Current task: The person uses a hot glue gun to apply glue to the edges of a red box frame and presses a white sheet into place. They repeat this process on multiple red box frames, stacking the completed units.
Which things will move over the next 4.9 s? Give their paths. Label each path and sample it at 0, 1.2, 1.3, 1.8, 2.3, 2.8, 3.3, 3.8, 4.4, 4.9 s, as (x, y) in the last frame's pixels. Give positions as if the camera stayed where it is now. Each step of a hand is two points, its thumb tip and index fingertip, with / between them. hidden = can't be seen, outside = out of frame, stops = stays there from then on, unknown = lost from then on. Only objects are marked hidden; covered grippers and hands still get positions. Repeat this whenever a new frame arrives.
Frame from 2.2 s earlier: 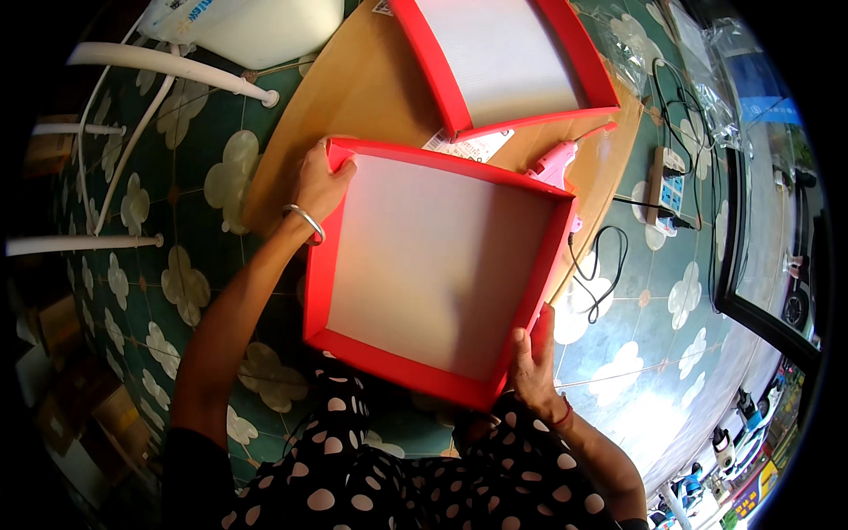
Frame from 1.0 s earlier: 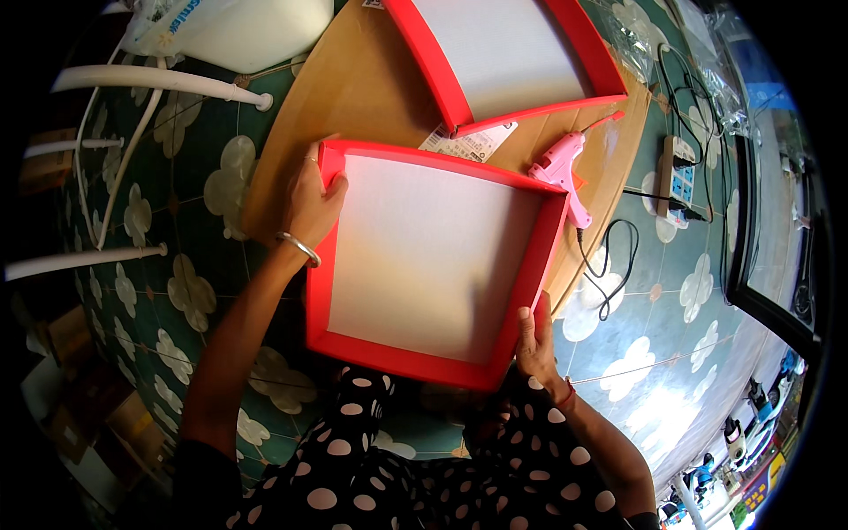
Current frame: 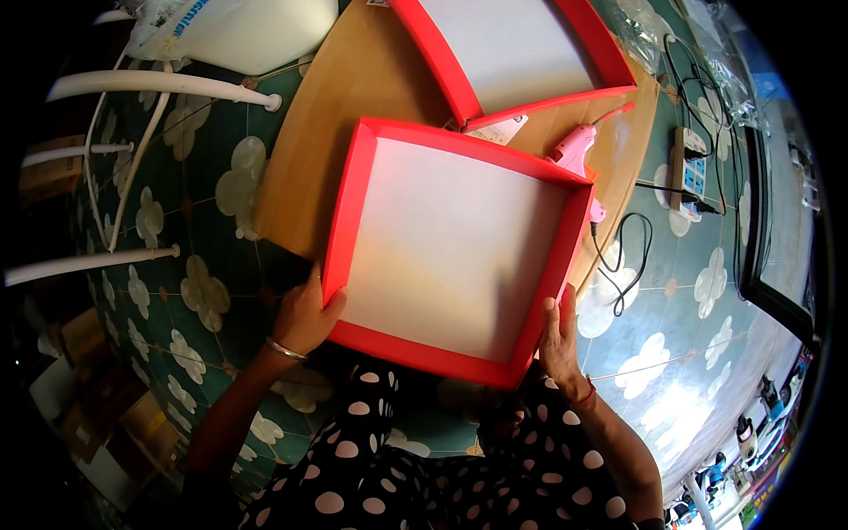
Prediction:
red box lid with white lining: (454, 249) (423, 251) (425, 254) (427, 262) (431, 254) outside outside hidden hidden hidden
left hand: (340, 291)/(324, 260) (316, 237)/(312, 221) (317, 239)/(311, 220) (317, 246)/(304, 217) (340, 237)/(325, 201) unknown
right hand: (547, 296)/(544, 277) (541, 272)/(534, 251) (533, 273)/(529, 258) (533, 269)/(534, 259) (524, 266)/(524, 246) outside unknown

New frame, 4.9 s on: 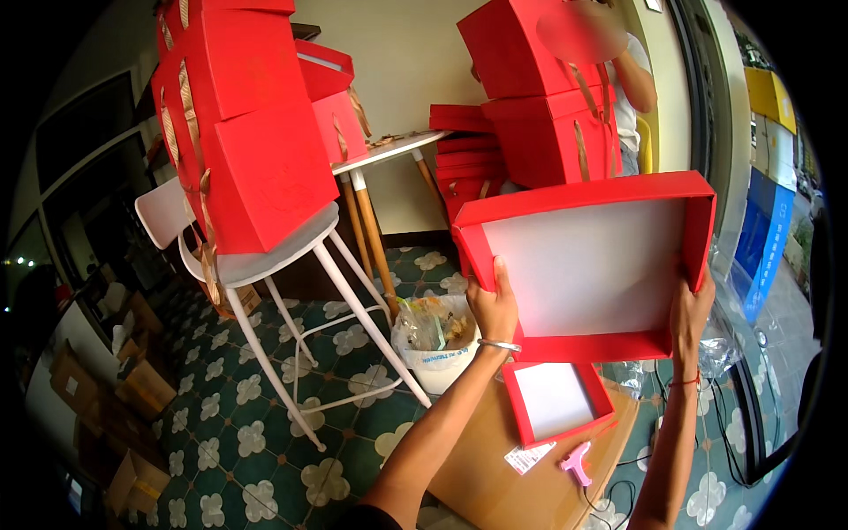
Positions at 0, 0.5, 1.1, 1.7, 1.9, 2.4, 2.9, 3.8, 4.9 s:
left hand: (500, 260)/(496, 260) (505, 261)/(493, 256) (496, 268)/(477, 261) (493, 263)/(479, 256) (495, 263)/(480, 256) (499, 265)/(486, 257) stops

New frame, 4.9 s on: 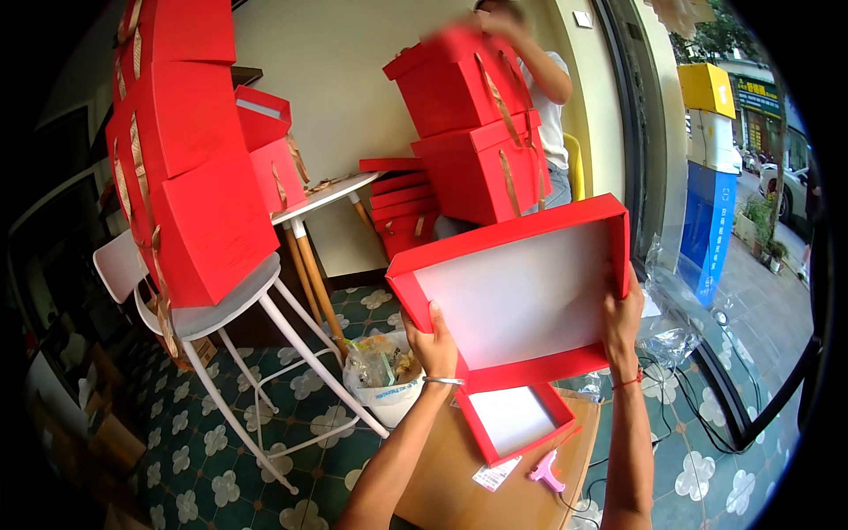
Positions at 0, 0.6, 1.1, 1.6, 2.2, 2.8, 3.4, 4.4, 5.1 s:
red box lid with white lining: (517, 295) (517, 297) (514, 375) (444, 523) (461, 528) outside stops
pink hot glue gun: (545, 470) (545, 470) (545, 470) (545, 470) (551, 472) (512, 500) stops
left hand: (434, 304)/(422, 297) (433, 305)/(424, 301) (452, 377)/(448, 368) (436, 482)/(428, 477) (480, 490)/(478, 482) (504, 492)/(499, 486) stops
right hand: (610, 278)/(610, 264) (610, 282)/(610, 269) (581, 350)/(583, 344) (559, 501)/(569, 477) (579, 489)/(570, 473) (536, 525)/(535, 509) (528, 516)/(531, 502) stops

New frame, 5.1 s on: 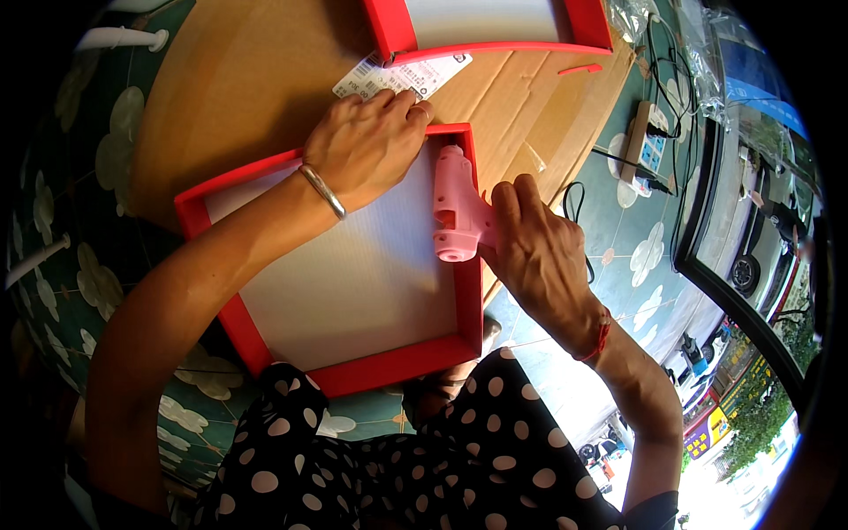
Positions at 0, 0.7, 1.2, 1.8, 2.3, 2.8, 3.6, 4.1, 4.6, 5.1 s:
red box lid with white lining: (341, 264) (340, 264) (351, 253) (351, 221) (340, 164) (380, 197) (376, 206) stops
pink hot glue gun: (458, 207) (497, 202) (472, 277) (616, 246) (653, 271) (356, 320) (347, 314) (345, 304) stops
left hand: (404, 136)/(410, 115) (409, 136)/(409, 117) (406, 117)/(423, 91) (228, 194)/(232, 143) (256, 276)/(261, 260) (289, 273)/(293, 274) stops
right hand: (479, 235)/(502, 207) (514, 233)/(536, 210) (482, 310)/(483, 244) (582, 255)/(590, 204) (628, 289)/(615, 250) (360, 348)/(353, 322) (346, 343)/(345, 324) (345, 331)/(337, 319) (348, 319)/(349, 310) (337, 319)/(336, 307)

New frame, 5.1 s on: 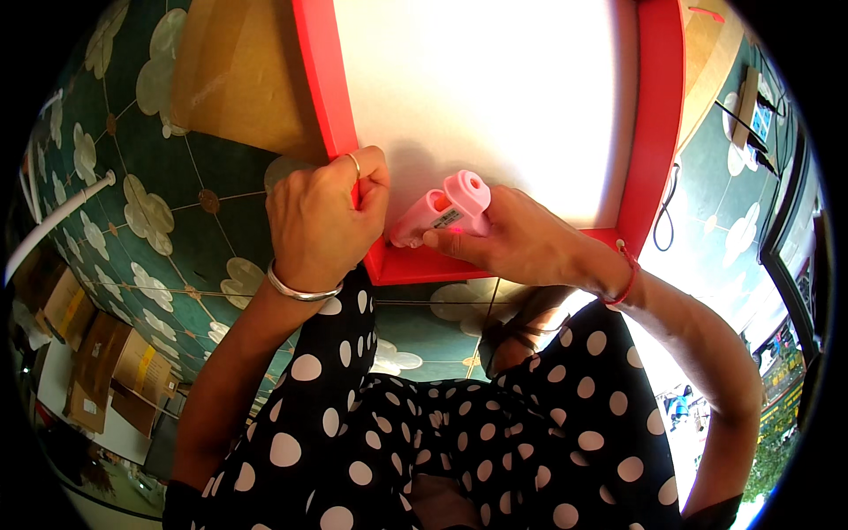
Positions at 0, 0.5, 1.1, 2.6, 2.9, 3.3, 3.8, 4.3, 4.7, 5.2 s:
red box lid with white lining: (488, 113) (488, 110) (487, 103) (482, 99) (488, 100) (485, 99) (399, 64) (304, 49) (293, 15) (255, 18)
pink hot glue gun: (444, 212) (441, 216) (445, 280) hidden (808, 271) (801, 249) (776, 166) (743, 55) hidden hidden
left hand: (372, 182)/(371, 184) (372, 181)/(372, 185) (365, 183)/(366, 182) (349, 179)/(365, 147) (350, 178)/(367, 147) (349, 177)/(368, 145) (276, 171)/(285, 138) (184, 205)/(190, 177) (157, 219)/(162, 191) (146, 209)/(148, 180)
right hand: (429, 241)/(426, 227) (434, 242)/(428, 230) (445, 299)/(440, 255) unknown

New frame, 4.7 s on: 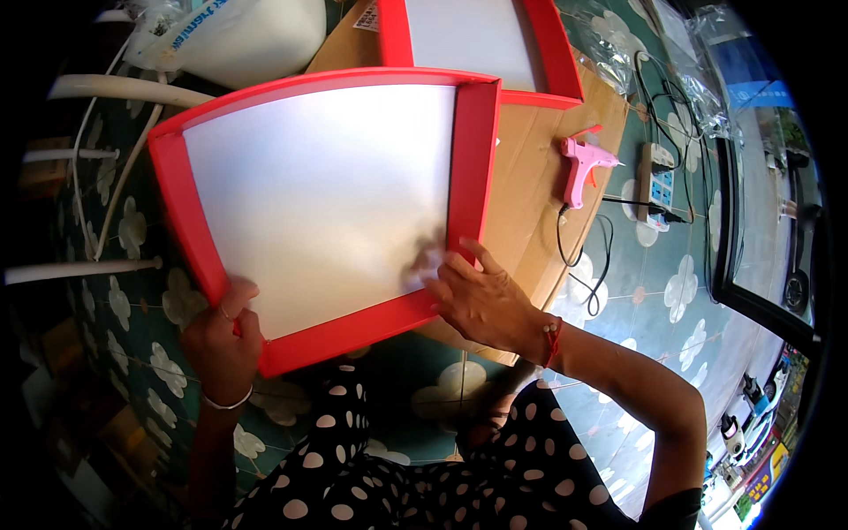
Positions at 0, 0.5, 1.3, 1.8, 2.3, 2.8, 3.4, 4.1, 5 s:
red box lid with white lining: (329, 205) (309, 202) (403, 191) (403, 194) (398, 197) (400, 196) (406, 197) stops
left hand: (239, 305)/(248, 289) (228, 297)/(237, 279) (298, 283)/(310, 265) (299, 284)/(313, 267) (298, 282)/(312, 265) (298, 283)/(309, 269) (300, 281)/(314, 269) stops
right hand: (454, 306)/(442, 294) (736, 241)/(739, 228) (420, 290)/(399, 275) (397, 267)/(377, 258) (399, 289)/(383, 279) (457, 247)/(450, 205) (432, 299)/(399, 256) (407, 328)/(380, 281) (374, 303)/(359, 294)

